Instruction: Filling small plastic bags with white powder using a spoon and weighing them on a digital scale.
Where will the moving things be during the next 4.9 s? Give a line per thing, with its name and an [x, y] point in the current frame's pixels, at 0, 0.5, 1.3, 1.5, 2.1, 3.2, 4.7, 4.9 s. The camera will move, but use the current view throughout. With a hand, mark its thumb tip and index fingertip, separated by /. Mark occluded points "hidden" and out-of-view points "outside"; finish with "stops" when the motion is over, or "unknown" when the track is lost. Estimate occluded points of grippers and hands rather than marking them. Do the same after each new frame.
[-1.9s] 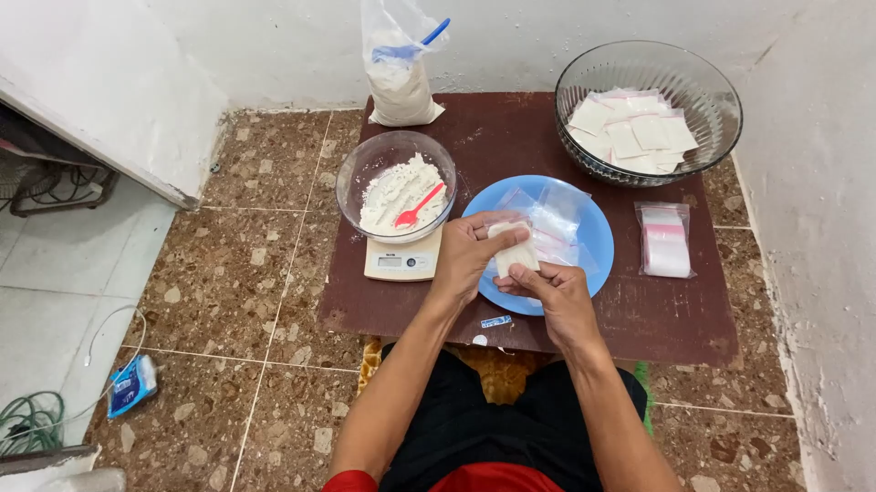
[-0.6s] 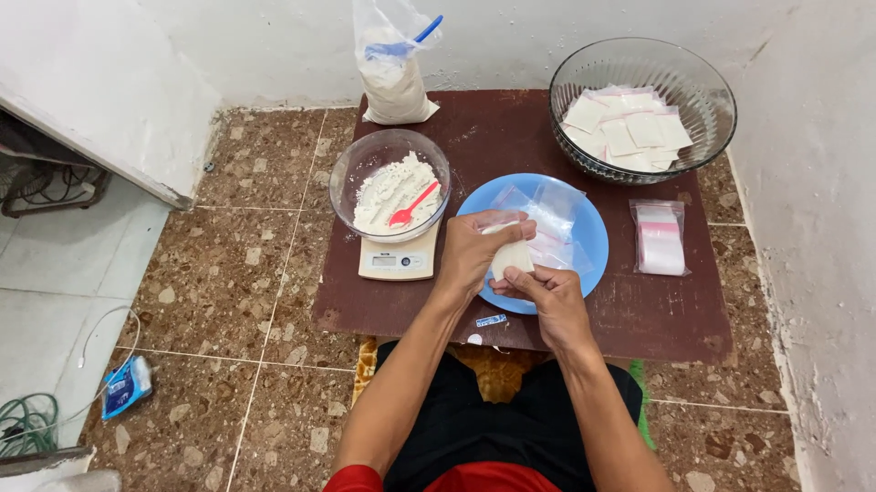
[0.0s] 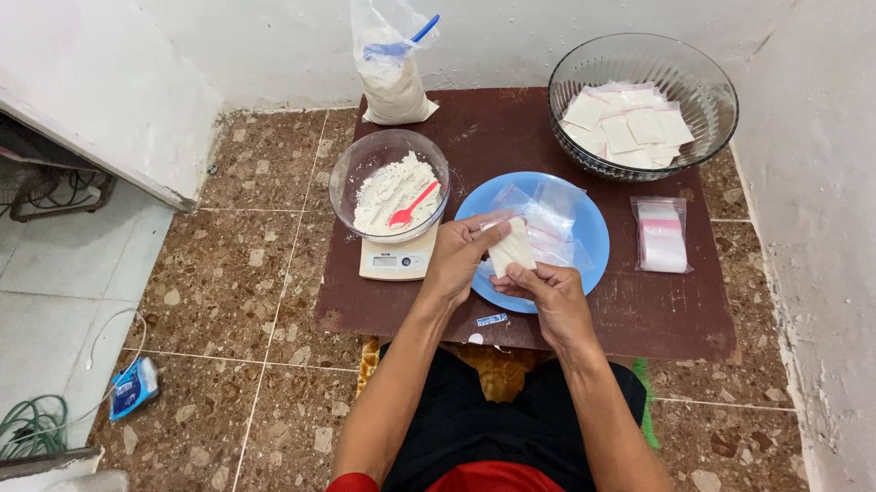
small zip bag of white powder: [511, 246] [512, 249] [497, 258] [495, 258] [493, 252] [456, 310] stops
left hand: [515, 225]/[514, 218] [513, 232]/[516, 225] [504, 230]/[509, 221] [503, 230]/[506, 221] [488, 221]/[506, 209] [396, 282]/[461, 247] stops
right hand: [504, 264]/[500, 273] [496, 255]/[493, 259] [499, 255]/[495, 265] [492, 267]/[491, 277] [501, 280]/[496, 284] [482, 332]/[477, 340] [580, 336]/[537, 289] [567, 335]/[527, 293]

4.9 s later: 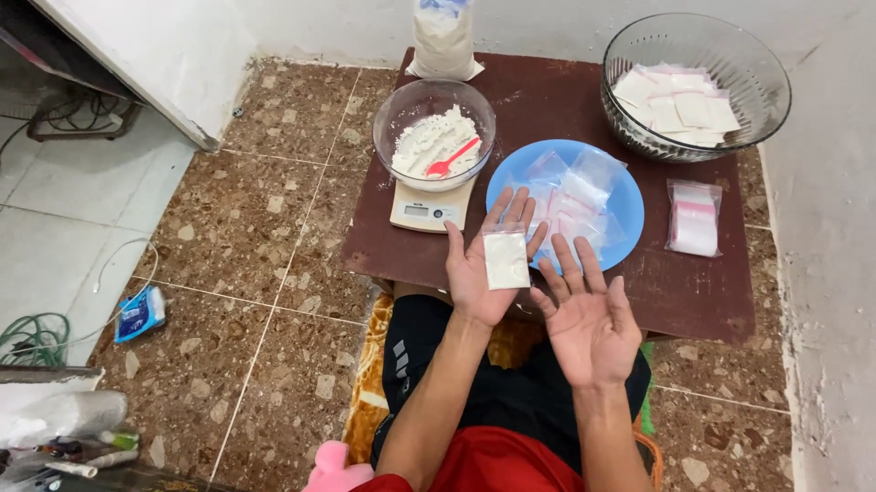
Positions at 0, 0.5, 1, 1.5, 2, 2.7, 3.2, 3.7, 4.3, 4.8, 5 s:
small zip bag of white powder: [505, 256] [516, 257] [528, 251] [555, 200] [578, 162] [735, 70] [718, 108] [700, 122] [698, 137] [700, 129] [698, 124]
left hand: [445, 218]/[509, 187] [457, 213]/[523, 188] [475, 201]/[541, 182] [563, 160]/[579, 133] [564, 122]/[576, 102] [546, 123]/[569, 108] [556, 111]/[574, 104] [554, 117]/[571, 112] [545, 130]/[564, 118] stops
right hand: [619, 280]/[579, 239] [527, 296]/[522, 274] [569, 247]/[558, 267] [571, 204]/[563, 209] [584, 149]/[583, 151] [747, 56]/[744, 63] [721, 90]/[726, 104] [713, 112]/[713, 100] [719, 140]/[715, 141] [721, 128]/[716, 134] [714, 125]/[709, 132]

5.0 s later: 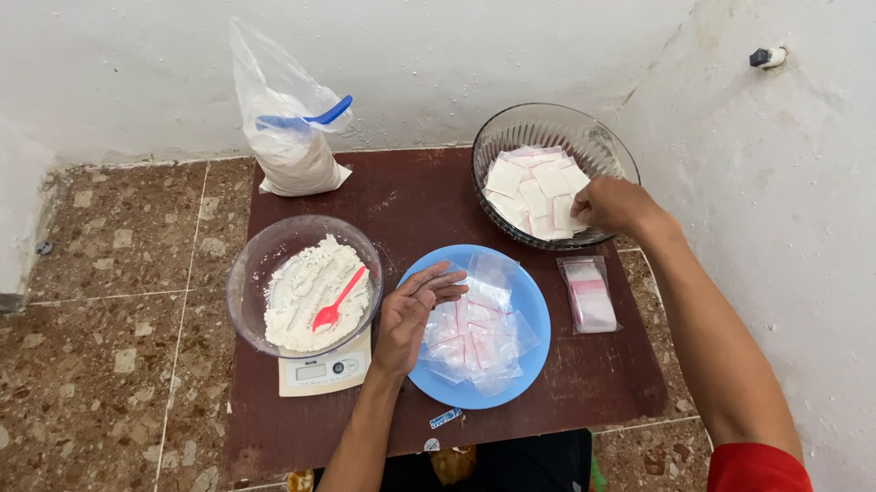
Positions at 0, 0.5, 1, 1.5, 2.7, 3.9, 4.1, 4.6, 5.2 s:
small clear zip bag: hidden hidden hidden [469, 332] [459, 353] [443, 314] [440, 328] [432, 324] [340, 333]
left hand: [429, 292]/[446, 262] [450, 306]/[450, 277] [444, 335]/[444, 320] [458, 345]/[455, 327] [445, 361]/[447, 357] [443, 346]/[427, 334] [463, 349]/[426, 298] [446, 337]/[422, 304] [372, 330]/[333, 303]
right hand: [583, 218]/[579, 222] [529, 267]/[522, 256] [481, 332]/[481, 314] [480, 313]/[477, 305] [475, 361]/[469, 359] [452, 313]/[459, 313] [454, 330]/[452, 325] [443, 327]/[445, 318] [392, 317]/[380, 310]

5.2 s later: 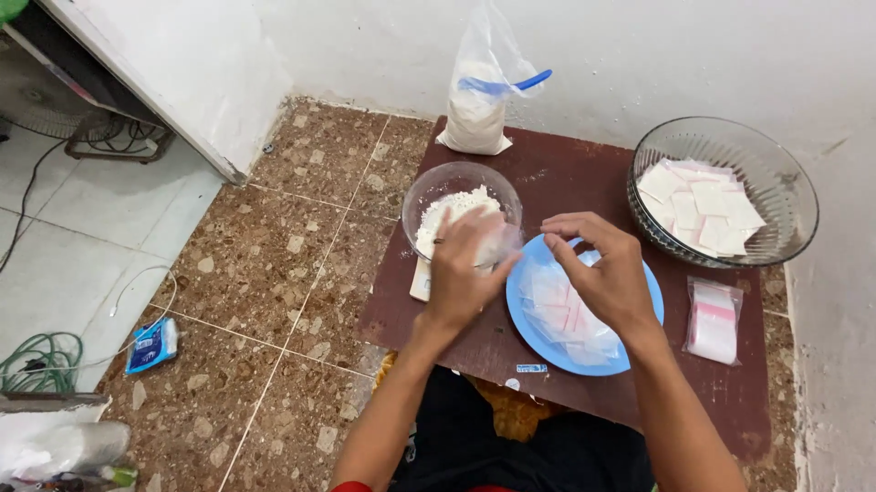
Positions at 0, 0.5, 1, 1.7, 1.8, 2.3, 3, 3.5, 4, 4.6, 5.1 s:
small clear zip bag: [498, 243] [419, 220] [414, 213] [413, 214] [412, 214] [412, 218] [414, 222] [415, 223] [418, 219] [449, 223] [428, 223]
small red plastic spoon: [473, 240] [468, 238] [458, 241] [448, 240] [444, 236] [464, 202] [458, 182] [474, 238] [457, 213] [452, 201] [467, 185]
left hand: [521, 252]/[503, 218] [439, 231]/[414, 198] [431, 227]/[409, 197] [430, 228]/[406, 197] [430, 227]/[406, 197] [430, 231]/[409, 203] [432, 231]/[415, 207] [433, 231]/[417, 205] [437, 230]/[419, 203] [467, 230]/[445, 200] [445, 230]/[422, 202]
right hand: [547, 240]/[541, 231] [483, 236]/[482, 228] [469, 243]/[467, 238] [459, 241]/[461, 236] [457, 231]/[459, 222] [499, 212]/[486, 209] [477, 188]/[480, 188] [495, 233]/[498, 232] [474, 219]/[467, 213] [472, 205]/[464, 207] [494, 185]/[493, 190]

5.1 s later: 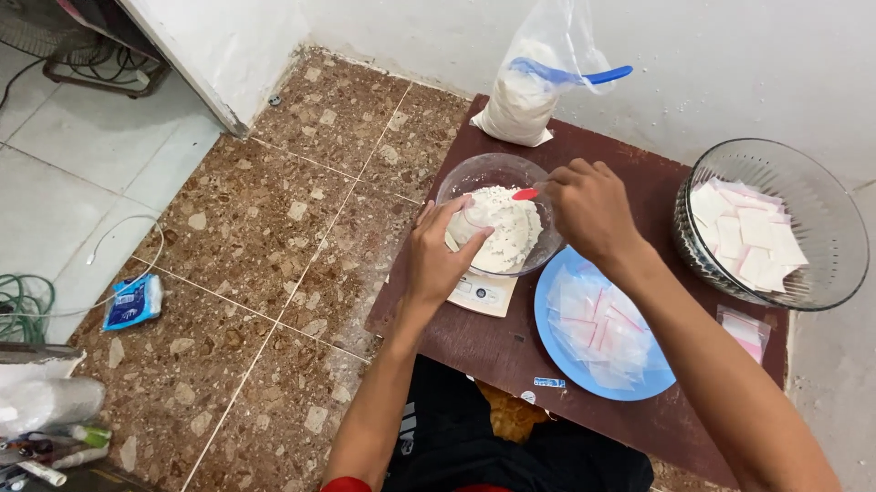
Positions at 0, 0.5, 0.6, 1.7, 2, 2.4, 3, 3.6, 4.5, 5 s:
small clear zip bag: [474, 223] [470, 224] [470, 223] [489, 225] [486, 234] [475, 226] [504, 233] [534, 245] [589, 296] [626, 328]
small red plastic spoon: [534, 191] [533, 209] [535, 220] [548, 203] [499, 220] [530, 235] [517, 227] stops
left hand: [491, 233]/[471, 199] [488, 235]/[468, 204] [488, 235]/[469, 204] [507, 239]/[490, 202] [511, 239]/[490, 203] [498, 234]/[476, 199] [528, 247]/[507, 209] [551, 258]/[534, 221] [579, 285]/[589, 280] [629, 323]/[626, 315]
right hand: [550, 190]/[547, 194] [550, 205]/[553, 211] [554, 211]/[555, 214] [557, 210]/[548, 196] [524, 221]/[520, 231] [548, 229]/[547, 235] [536, 248]/[544, 258] [565, 253]/[559, 244] [612, 292]/[610, 284] [644, 323]/[646, 316]

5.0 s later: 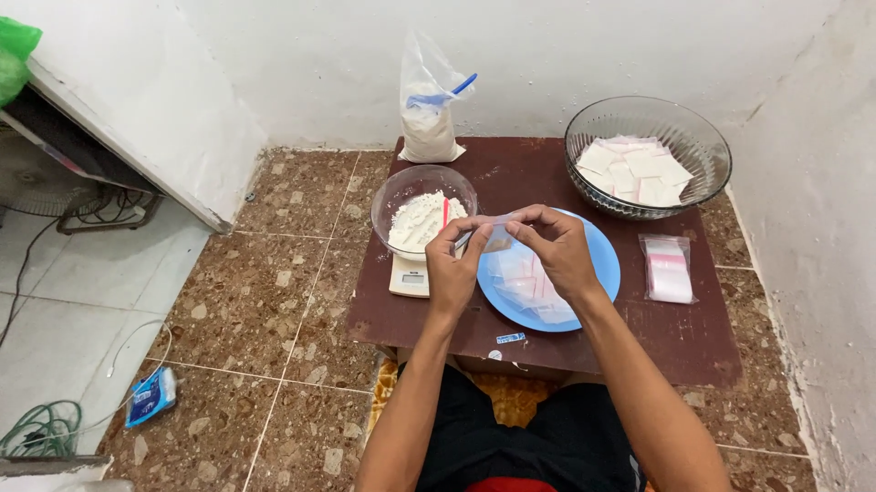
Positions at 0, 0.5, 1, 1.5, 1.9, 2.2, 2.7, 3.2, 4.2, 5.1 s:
small clear zip bag: [495, 234] [506, 253] [520, 267] [528, 266] [528, 267] [525, 268] [524, 271] [524, 273] [524, 278] [523, 283]
left hand: [492, 227]/[491, 223] [505, 243]/[505, 243] [512, 250]/[511, 246] [522, 246]/[519, 239] [522, 249]/[518, 239] [521, 245]/[516, 237] [520, 247]/[516, 241] [517, 249]/[514, 242] [546, 289]/[540, 276] [536, 272]/[529, 268]
right hand: [508, 226]/[509, 222] [520, 244]/[525, 242] [525, 284]/[524, 268] [522, 282]/[523, 275] [528, 272]/[527, 267] [526, 290]/[526, 278] [501, 293]/[503, 281] [497, 293]/[500, 283] [528, 281]/[524, 284] [531, 293]/[526, 294]

